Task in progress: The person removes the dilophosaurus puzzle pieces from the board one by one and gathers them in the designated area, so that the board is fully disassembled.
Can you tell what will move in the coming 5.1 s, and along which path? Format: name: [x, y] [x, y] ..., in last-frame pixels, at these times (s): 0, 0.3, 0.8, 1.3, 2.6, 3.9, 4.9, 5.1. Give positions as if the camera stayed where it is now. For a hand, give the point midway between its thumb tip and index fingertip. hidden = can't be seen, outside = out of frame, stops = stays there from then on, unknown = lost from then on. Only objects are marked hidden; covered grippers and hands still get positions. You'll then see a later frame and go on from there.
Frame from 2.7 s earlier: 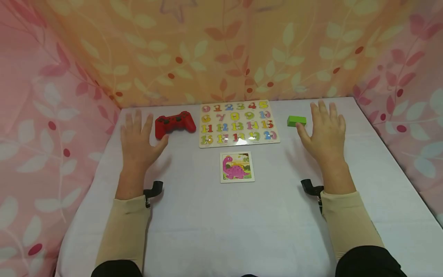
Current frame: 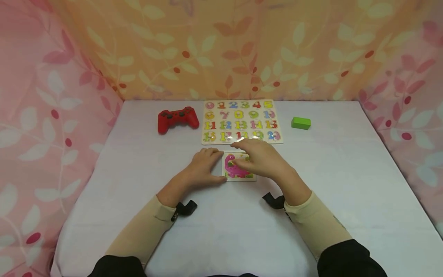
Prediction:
pink dinosaur head puzzle piece: [229, 158] [229, 158] [229, 158] [230, 158] [230, 155] [275, 134] [277, 147] [271, 153]
right hand: [232, 155] [227, 157] [228, 160] [229, 159] [230, 152] [277, 135] [279, 147] [274, 152]

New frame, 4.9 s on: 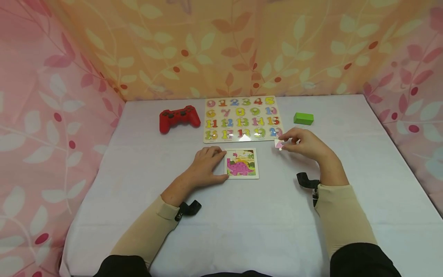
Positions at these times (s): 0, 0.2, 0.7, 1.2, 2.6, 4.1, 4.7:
pink dinosaur head puzzle piece: [279, 144] [273, 150] stops
right hand: [281, 144] [276, 149] [273, 152] [277, 144] [257, 146] [235, 158] [238, 155]

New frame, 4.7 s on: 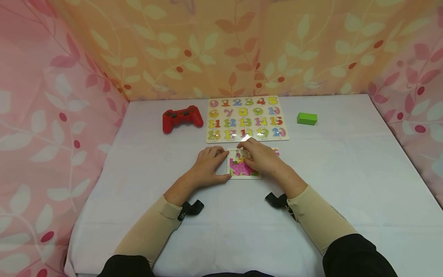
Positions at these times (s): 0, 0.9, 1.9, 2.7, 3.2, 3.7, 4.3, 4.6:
cream puzzle piece with pink tab: [243, 153] [245, 155] [278, 133] [298, 128] [301, 136] [296, 145] [289, 151] [288, 151]
right hand: [240, 155] [243, 156] [275, 136] [301, 129] [302, 136] [296, 145] [290, 151] [289, 150]

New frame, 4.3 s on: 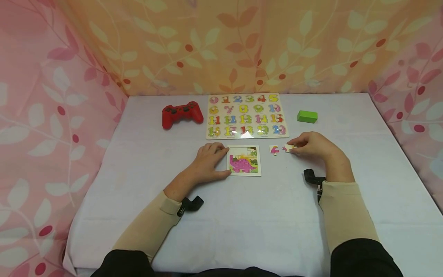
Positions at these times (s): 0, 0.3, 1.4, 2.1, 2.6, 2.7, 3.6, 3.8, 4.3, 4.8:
green foliage puzzle piece: [253, 151] [253, 151] [253, 151] [253, 151] [252, 151] [252, 151] [252, 151] [251, 151] [252, 151] [259, 143]
right hand: [290, 149] [290, 148] [281, 138] [250, 156] [248, 159] [248, 159] [248, 154] [248, 154] [250, 154] [257, 144]

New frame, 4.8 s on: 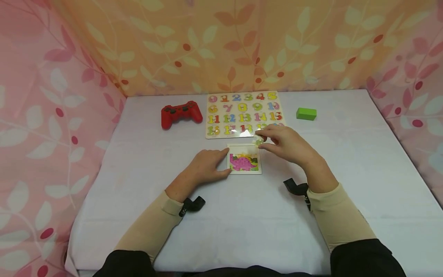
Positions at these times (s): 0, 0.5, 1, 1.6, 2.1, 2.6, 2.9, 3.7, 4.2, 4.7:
green foliage puzzle piece: [259, 141] [284, 131] [310, 124] [316, 134] [306, 144] stops
right hand: [257, 142] [284, 130] [310, 123] [317, 132] [305, 142] [304, 143] [308, 135] [299, 123] [271, 135] [237, 154]

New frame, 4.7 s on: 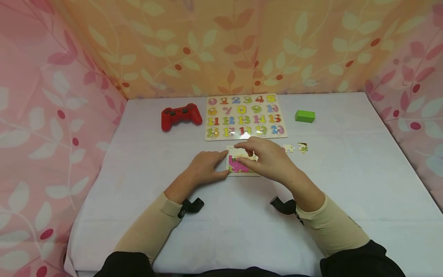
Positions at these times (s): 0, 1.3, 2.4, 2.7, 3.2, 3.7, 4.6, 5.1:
pink and green dinosaur neck puzzle piece: [233, 162] [234, 160] [231, 163] [231, 158] [243, 147] [265, 136] [276, 150] [274, 158]
right hand: [235, 155] [234, 162] [233, 165] [235, 161] [246, 149] [269, 140] [280, 151] [278, 160]

